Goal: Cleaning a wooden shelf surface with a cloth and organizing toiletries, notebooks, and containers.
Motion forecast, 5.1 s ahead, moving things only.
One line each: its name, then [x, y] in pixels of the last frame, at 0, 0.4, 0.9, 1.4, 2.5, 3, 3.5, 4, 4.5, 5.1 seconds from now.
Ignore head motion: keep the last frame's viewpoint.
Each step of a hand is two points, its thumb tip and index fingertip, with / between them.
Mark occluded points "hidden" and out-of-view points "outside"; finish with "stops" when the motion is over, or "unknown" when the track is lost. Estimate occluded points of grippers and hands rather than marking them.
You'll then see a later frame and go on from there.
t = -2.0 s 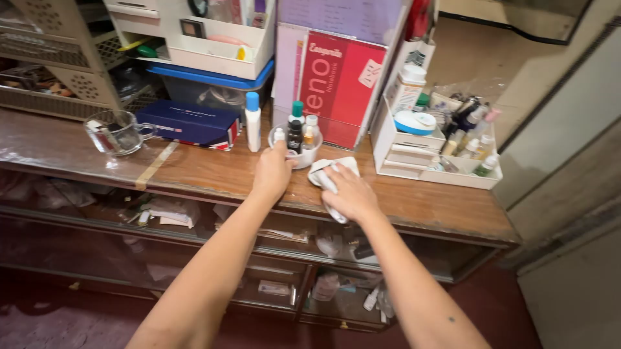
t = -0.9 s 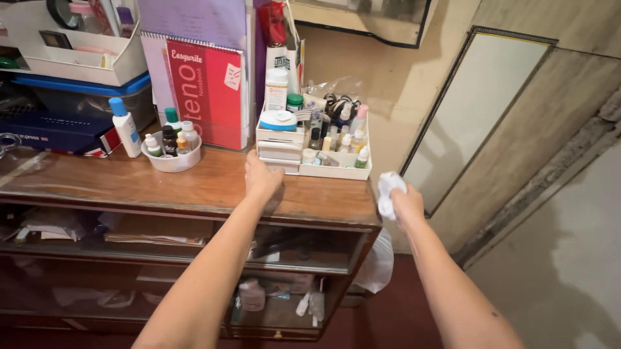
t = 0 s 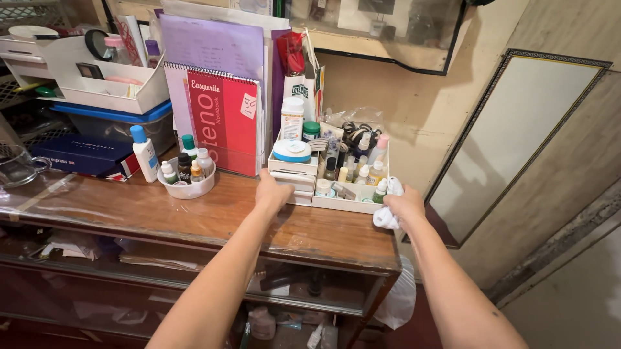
white cloth: [387, 208] [391, 216] [380, 237] [376, 245] [390, 169] [353, 172] [344, 163] [352, 135] [369, 137] [358, 118]
white toiletry organizer with drawers: [328, 176] [329, 187] [304, 202] [292, 209] [309, 199] stops
left hand: [290, 188]/[270, 171] [285, 191]/[266, 176] [264, 214]/[237, 202] [273, 216]/[221, 219] [411, 202]/[389, 187] [385, 192]/[377, 194] [380, 162]/[373, 158] [360, 149]/[352, 147] [356, 139]/[350, 132] [357, 139]/[355, 136]
right hand: [386, 202]/[390, 191] [390, 209]/[393, 199] [378, 229]/[381, 218] [366, 243]/[366, 225] [389, 166]/[384, 161] [364, 172]/[353, 168] [348, 175]/[338, 160] [351, 144]/[345, 137] [372, 144]/[360, 137] [357, 112]/[351, 106]

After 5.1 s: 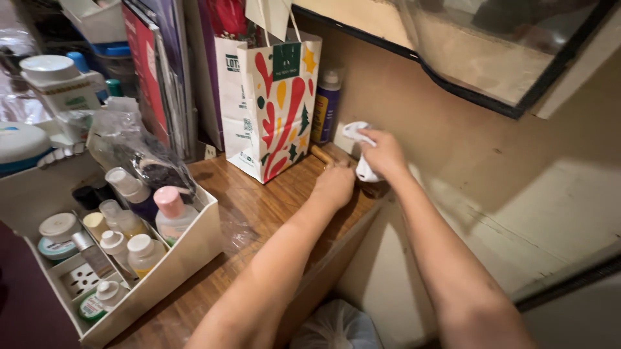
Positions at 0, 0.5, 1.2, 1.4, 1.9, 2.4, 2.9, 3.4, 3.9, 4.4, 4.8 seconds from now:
white cloth: [362, 150] [344, 163] [362, 173] [318, 164] [251, 190] [267, 198] [286, 207] [303, 164] [303, 158] [301, 165] [310, 171]
patterned paper gift bags: [269, 107] [269, 107] [269, 107] [269, 107] [269, 107] [269, 107] [269, 107] [271, 92] [277, 92] [282, 97] [265, 112]
left hand: [346, 179]/[352, 173] [341, 177]/[340, 176] [334, 189]/[332, 185] [321, 199]/[318, 185] [303, 200]/[298, 198] [236, 232]/[226, 224] [258, 199]/[248, 195] [261, 142]/[227, 129] [285, 106]/[250, 103] [264, 77]/[247, 76] [234, 70]/[219, 71]
right hand: [362, 141]/[361, 127] [347, 167]/[334, 155] [373, 163]/[368, 145] [311, 194]/[312, 168] [264, 214]/[255, 196] [250, 202]/[228, 201] [269, 208]/[271, 189] [306, 158]/[315, 138] [293, 164]/[304, 140] [298, 170]/[300, 144] [309, 172]/[310, 149]

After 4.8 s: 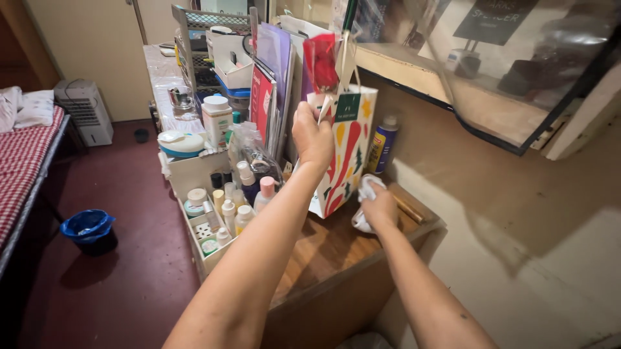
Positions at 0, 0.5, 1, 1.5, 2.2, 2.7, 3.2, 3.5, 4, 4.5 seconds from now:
white cloth: [367, 200] [353, 211] [318, 197] [330, 202] [373, 224] [366, 211] [348, 177] [346, 176] [342, 237] [305, 241]
patterned paper gift bags: [340, 147] [340, 96] [340, 75] [346, 83] [353, 138] [346, 158] [338, 139] [339, 138] [334, 134] [334, 134]
left hand: [325, 116]/[315, 117] [292, 40]/[275, 43] outside [300, 29]/[286, 33] [329, 99]/[318, 100] [328, 129]/[320, 127] [332, 161]/[304, 133] [330, 167]/[303, 144] [350, 172]/[327, 157] [232, 152]/[243, 154]
right hand: [366, 201]/[369, 182] [349, 208]/[353, 188] [314, 200]/[309, 183] [318, 183]/[325, 178] [368, 229]/[375, 222] [369, 204]/[379, 194] [362, 169]/[360, 187] [349, 170]/[353, 174] [341, 203]/[343, 202] [303, 227]/[309, 222]

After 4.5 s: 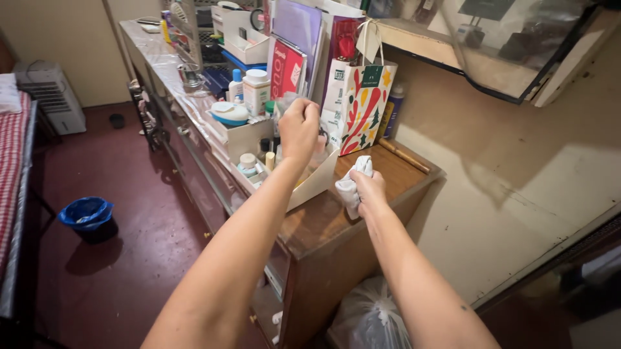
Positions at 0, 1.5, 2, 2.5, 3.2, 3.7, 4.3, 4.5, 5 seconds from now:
white cloth: [353, 184] [358, 193] [376, 202] [401, 212] [444, 213] [442, 201] [400, 208] [385, 219] [370, 216]
white toiletry organizer with drawers: [264, 163] [305, 168] [323, 174] [344, 182] [388, 181] [389, 173] [352, 181] [343, 190] [328, 186]
left hand: [311, 105]/[315, 107] [277, 166]/[252, 142] [294, 172]/[271, 146] [311, 178]/[287, 152] [358, 176]/[333, 150] [359, 170]/[332, 148] [317, 176]/[296, 154] [304, 182]/[286, 158] [287, 178]/[267, 153]
right hand: [352, 172]/[354, 169] [356, 176]/[364, 174] [376, 187]/[386, 186] [400, 193]/[411, 192] [445, 195]/[454, 196] [442, 185]/[452, 183] [401, 191]/[412, 190] [388, 200]/[400, 201] [372, 200]/[384, 198]

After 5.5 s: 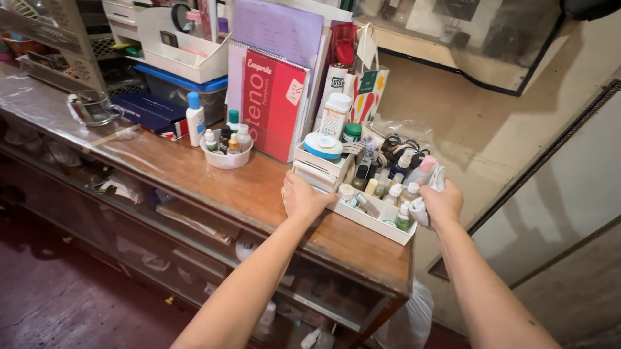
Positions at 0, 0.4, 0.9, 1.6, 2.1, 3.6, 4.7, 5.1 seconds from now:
white cloth: [424, 203] [447, 178] [404, 109] [406, 98] [390, 104] [418, 231] [383, 230] [247, 181]
white toiletry organizer with drawers: [359, 187] [360, 187] [365, 195] [365, 195] [365, 195] [356, 181] [346, 168] [346, 168]
patterned paper gift bags: [355, 92] [355, 92] [355, 92] [366, 84] [354, 67] [349, 82] stops
left hand: [335, 197]/[293, 174] [340, 193]/[288, 163] [356, 115]/[344, 104] [357, 81]/[355, 78] [366, 86]/[368, 86] [305, 177]/[296, 158] [291, 183]/[285, 170] [226, 159]/[227, 151]
right hand: [423, 188]/[429, 182] [443, 166]/[450, 165] [405, 99]/[420, 70] [399, 97]/[398, 58] [370, 91]/[366, 63] [408, 218]/[412, 207] [363, 233]/[386, 227] [240, 192]/[256, 179]

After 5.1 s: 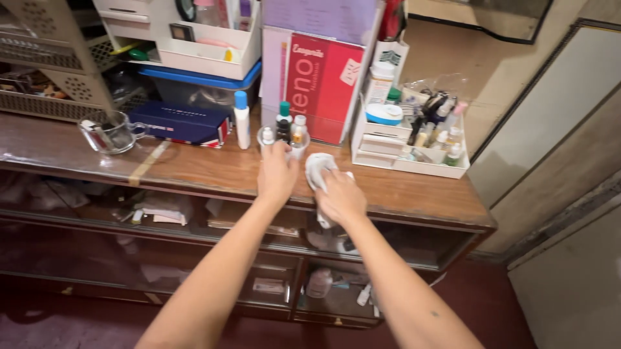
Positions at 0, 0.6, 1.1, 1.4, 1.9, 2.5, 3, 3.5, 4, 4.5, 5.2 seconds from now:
white cloth: [321, 176] [320, 159] [275, 179] [292, 180] [345, 208] [454, 194] [494, 200] [450, 142] [317, 162] [295, 150] [255, 167]
round white tub of small bottles: [284, 139] [279, 149] [250, 137] [268, 135] [334, 160] [422, 181] [439, 186] [432, 186] stops
white bottle with blue cap: [242, 120] [242, 120] [242, 120] [242, 120] [242, 120] [242, 120] [242, 120] [242, 120] [242, 120] [246, 118] [219, 115]
left hand: [295, 159]/[290, 151] [272, 162]/[264, 153] [237, 150]/[226, 143] [253, 149]/[242, 141] [316, 171]/[307, 161] [405, 192]/[395, 185] [425, 195]/[416, 188] [408, 191]/[399, 175] [258, 153]/[241, 139] [260, 138]/[236, 119] [229, 132]/[218, 122]
right hand: [322, 189]/[326, 172] [314, 165]/[325, 150] [261, 160]/[273, 152] [285, 163]/[298, 149] [341, 202]/[344, 181] [458, 203]/[459, 189] [498, 203]/[495, 186] [457, 147]/[458, 124] [312, 169]/[316, 154] [292, 154]/[298, 142] [248, 165]/[255, 148]

